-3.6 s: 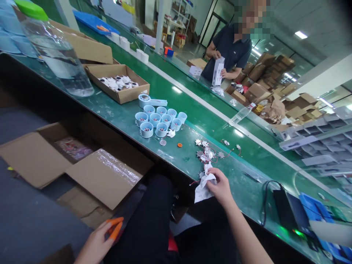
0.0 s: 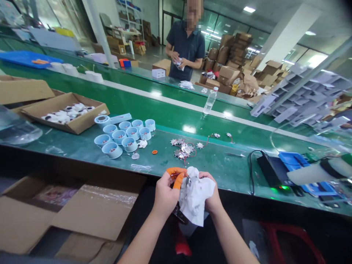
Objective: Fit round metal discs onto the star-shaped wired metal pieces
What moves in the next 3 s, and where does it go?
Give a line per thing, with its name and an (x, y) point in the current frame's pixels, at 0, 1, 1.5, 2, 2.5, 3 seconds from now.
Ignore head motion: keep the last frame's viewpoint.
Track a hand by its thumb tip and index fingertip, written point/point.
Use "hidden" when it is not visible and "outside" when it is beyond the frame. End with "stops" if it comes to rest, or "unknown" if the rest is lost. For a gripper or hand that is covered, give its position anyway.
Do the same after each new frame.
crumpled white tissue: (195, 196) (191, 217) (184, 218) (181, 219) (182, 218) (180, 217)
left hand: (183, 174)/(183, 172) (182, 201)/(181, 196) (182, 199)/(180, 195) (183, 199)/(179, 195) (180, 198)/(176, 193) (180, 199)/(176, 195)
right hand: (196, 183)/(198, 179) (189, 215)/(190, 208) (187, 216)/(187, 211) (184, 218)/(187, 215) (187, 216)/(189, 212) (182, 214)/(184, 210)

